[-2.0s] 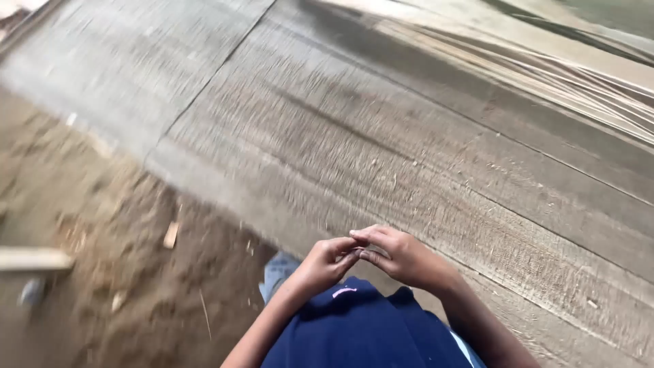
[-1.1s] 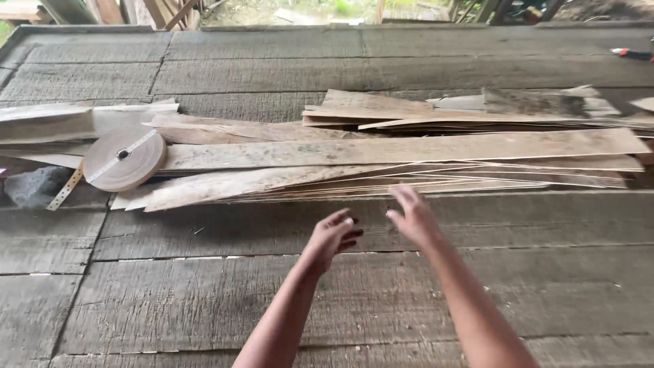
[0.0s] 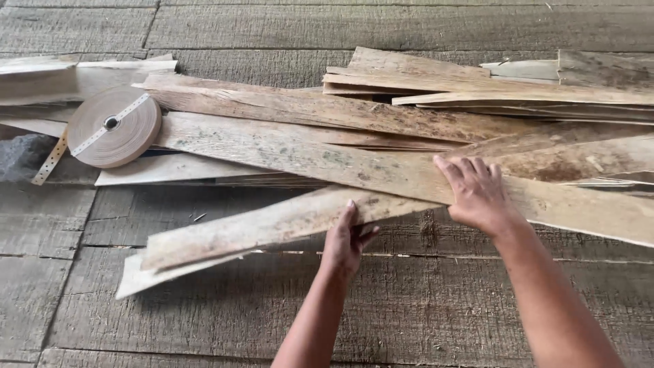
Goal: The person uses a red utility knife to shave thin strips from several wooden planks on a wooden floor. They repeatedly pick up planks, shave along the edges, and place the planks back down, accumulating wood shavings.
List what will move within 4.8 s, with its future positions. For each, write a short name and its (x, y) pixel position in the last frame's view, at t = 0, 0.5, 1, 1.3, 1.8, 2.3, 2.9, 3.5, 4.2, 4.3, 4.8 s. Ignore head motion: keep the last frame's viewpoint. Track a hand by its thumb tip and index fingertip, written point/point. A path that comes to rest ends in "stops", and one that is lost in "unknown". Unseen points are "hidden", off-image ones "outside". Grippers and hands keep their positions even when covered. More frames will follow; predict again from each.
long veneer strip with grey-green spots: (414, 176) (394, 256) (379, 250) (379, 250) (379, 250) (379, 250) (379, 250) (379, 250) outside outside outside
long tan veneer strip with dark stains: (393, 202) (384, 295) (387, 353) (370, 345) (370, 345) (370, 345) (370, 345) (370, 345) (370, 345) (370, 345) outside
long pale veneer strip: (490, 172) (431, 302) (420, 333) stops
long brown coarse-grained veneer strip: (399, 121) (399, 121) (399, 121) (399, 121) (382, 118) (392, 148) (391, 218) outside outside outside outside
veneer strip with reddish knot: (347, 137) (347, 137) (347, 137) (347, 137) (347, 137) (364, 158) (370, 249) outside outside outside outside
left hand: (352, 204)/(359, 210) (350, 302)/(368, 301) (351, 284)/(360, 270) (371, 191)/(359, 160) (355, 187)/(357, 158) (368, 185)/(355, 178) (393, 261)/(384, 230) outside outside outside outside
right hand: (463, 207)/(438, 163) (441, 282)/(439, 235) (422, 178)/(424, 149) (387, 155)/(399, 115) (396, 144)/(383, 125) (418, 174)/(414, 158) (561, 314)/(560, 296) outside outside outside outside/(280, 356)

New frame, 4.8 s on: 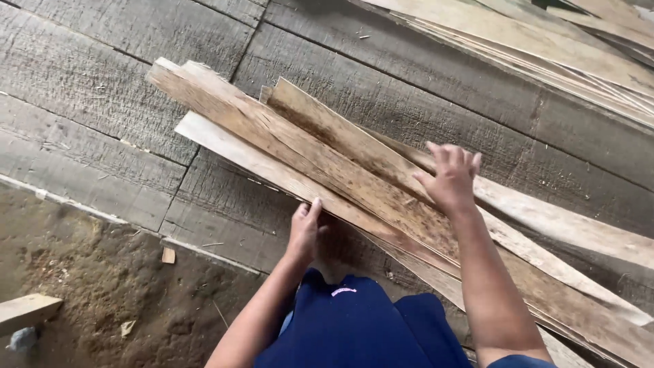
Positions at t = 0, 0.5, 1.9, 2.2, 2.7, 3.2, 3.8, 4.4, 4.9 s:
long tan veneer strip with dark stains: (439, 196) outside stops
long brown coarse-grained veneer strip: (404, 217) (400, 198) (394, 178) (365, 155) (345, 130) stops
veneer strip with reddish knot: (368, 222) (380, 218) (308, 192) (301, 149) (284, 140) (265, 137) (185, 80) stops
left hand: (318, 201)/(321, 206) (312, 196)/(316, 193) (283, 211)/(320, 170) (278, 159)/(310, 136) (250, 142)/(254, 117) (231, 147)/(233, 125) outside outside (158, 20)/outside
right hand: (415, 178)/(429, 147) (386, 202)/(386, 190) (357, 175)/(373, 137) (326, 145)/(338, 93) (271, 159)/(268, 117) (256, 140)/(261, 114) outside outside outside

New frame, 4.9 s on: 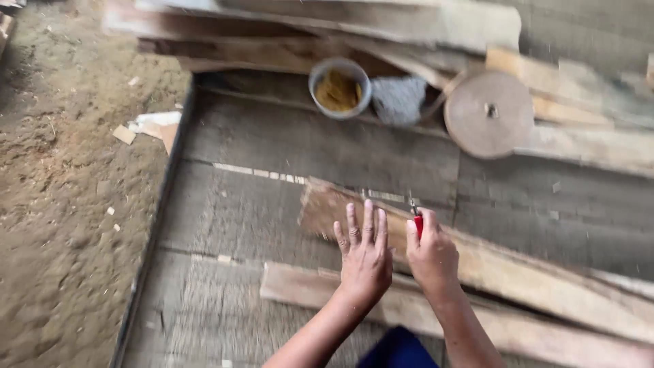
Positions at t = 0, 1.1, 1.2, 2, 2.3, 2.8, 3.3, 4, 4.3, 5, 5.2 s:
red utility knife: (418, 224) outside outside (616, 329) outside outside outside outside outside outside outside
long brown coarse-grained veneer strip: (501, 274) (501, 274) (501, 274) (530, 266) (525, 261) (481, 329) (446, 361) (456, 365) outside outside outside
veneer strip with reddish knot: (460, 322) outside outside (510, 334) (484, 305) stops
short orange-brown veneer strip: hidden (547, 343) (547, 342) (540, 331) stops
left hand: (391, 255)/(382, 212) (469, 363)/(461, 354) (465, 366)/(459, 357) (483, 337)/(482, 334) (521, 330)/(489, 306) (381, 314)/(376, 306) outside/(306, 362) outside outside outside outside
right hand: (412, 223)/(418, 211) (538, 355)/(540, 330) (535, 353)/(539, 324) (557, 313)/(569, 286) (599, 311)/(605, 304) outside outside outside outside outside outside

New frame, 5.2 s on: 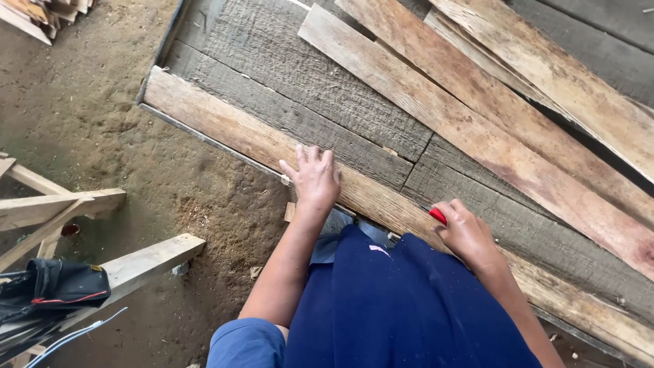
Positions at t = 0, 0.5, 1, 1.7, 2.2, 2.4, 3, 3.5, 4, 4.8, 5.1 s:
red utility knife: (442, 218) (468, 233) (473, 243) (447, 216) (331, 166) (311, 155) (318, 163) (343, 176) (448, 233) (534, 228) (567, 211)
long brown coarse-grained veneer strip: (414, 220) (427, 225) (423, 222) (416, 218) (358, 189) (334, 183) (312, 176) (353, 186) (401, 209) (410, 219) (389, 203)
veneer strip with reddish knot: (485, 143) (485, 143) (485, 143) (485, 143) (485, 143) (485, 143) (485, 143) (485, 143) (485, 143) (485, 143) (485, 177)
left hand: (338, 174)/(331, 164) (368, 199)/(370, 186) (367, 200)/(369, 181) (318, 165)/(315, 145) (257, 128)/(251, 112) (234, 116)/(225, 100) (238, 129)/(219, 95) (307, 168)/(316, 146) (377, 210)/(392, 188) (378, 194)/(376, 186) (452, 195)/(439, 190)
right hand: (434, 232)/(432, 211) (458, 244)/(464, 232) (460, 251)/(471, 236) (441, 221)/(444, 211) (321, 173)/(323, 152) (300, 163)/(302, 141) (310, 174)/(313, 152) (328, 190)/(336, 163) (430, 239)/(447, 221) (524, 233)/(528, 220) (559, 215)/(570, 202)

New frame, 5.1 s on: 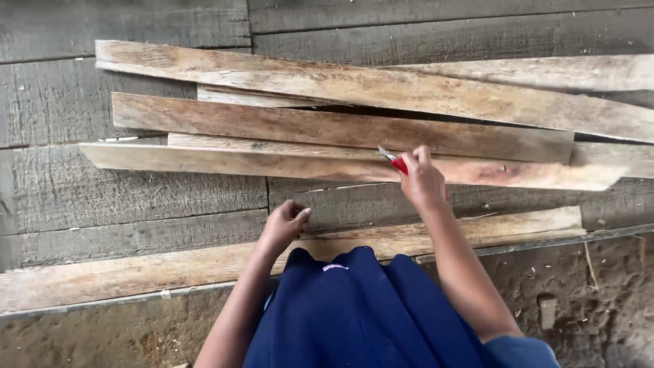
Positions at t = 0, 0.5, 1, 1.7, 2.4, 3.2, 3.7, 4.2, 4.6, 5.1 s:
red utility knife: (405, 168) (401, 161) (394, 149) (412, 143) (505, 199) (538, 221) (554, 217) (527, 217) (517, 208) (525, 216)
long veneer strip with grey-green spots: (429, 157) (429, 157) (421, 148) (404, 151) (451, 178) (454, 207) (477, 193) (473, 183) (480, 179) (469, 186)
veneer strip with reddish knot: (353, 168) (345, 190) (343, 189) (335, 164) stops
short orange-brown veneer strip: (347, 130) (347, 130) (333, 114) (357, 108) stops
left hand: (312, 213)/(305, 213) (307, 192)/(308, 199) (313, 190)/(316, 194) (332, 171)/(332, 155) (330, 172)/(329, 180) (372, 233)/(377, 222) (404, 201)/(407, 191) (352, 183)/(362, 190) (412, 221)/(411, 182) (394, 206)/(403, 199)
right hand: (402, 174)/(402, 160) (401, 169)/(392, 164) (389, 168)/(385, 132) (407, 149)/(397, 138) (488, 185)/(489, 185) (586, 197)/(544, 183) (590, 195)/(570, 209) (529, 189)/(533, 200) (520, 183)/(523, 192) (566, 194)/(541, 181)

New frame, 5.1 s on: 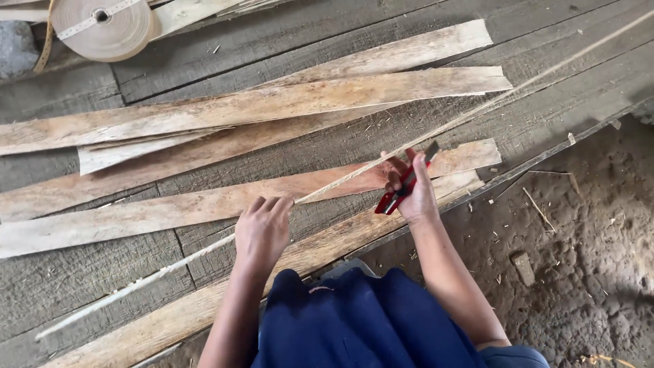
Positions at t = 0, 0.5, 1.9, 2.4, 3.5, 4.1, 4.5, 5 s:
red utility knife: (404, 184) (390, 184) (608, 163) outside (539, 131) (541, 121) (591, 116) (589, 114)
long veneer strip with grey-green spots: (353, 175) (346, 179) (497, 129) outside (584, 103) (596, 107) (633, 94) (634, 92)
left hand: (286, 214)/(291, 205) (280, 220)/(286, 213) (437, 124)/(396, 95) (573, 194)/(561, 173) (494, 150)/(494, 139) (511, 144)/(511, 135) (543, 136)/(540, 127) (538, 132)/(540, 124)
right hand: (421, 154)/(407, 150) (397, 159)/(392, 159) (584, 167)/(584, 143) outside (531, 130)/(530, 121) (537, 119)/(533, 117) (587, 113)/(578, 111) (581, 117)/(573, 110)

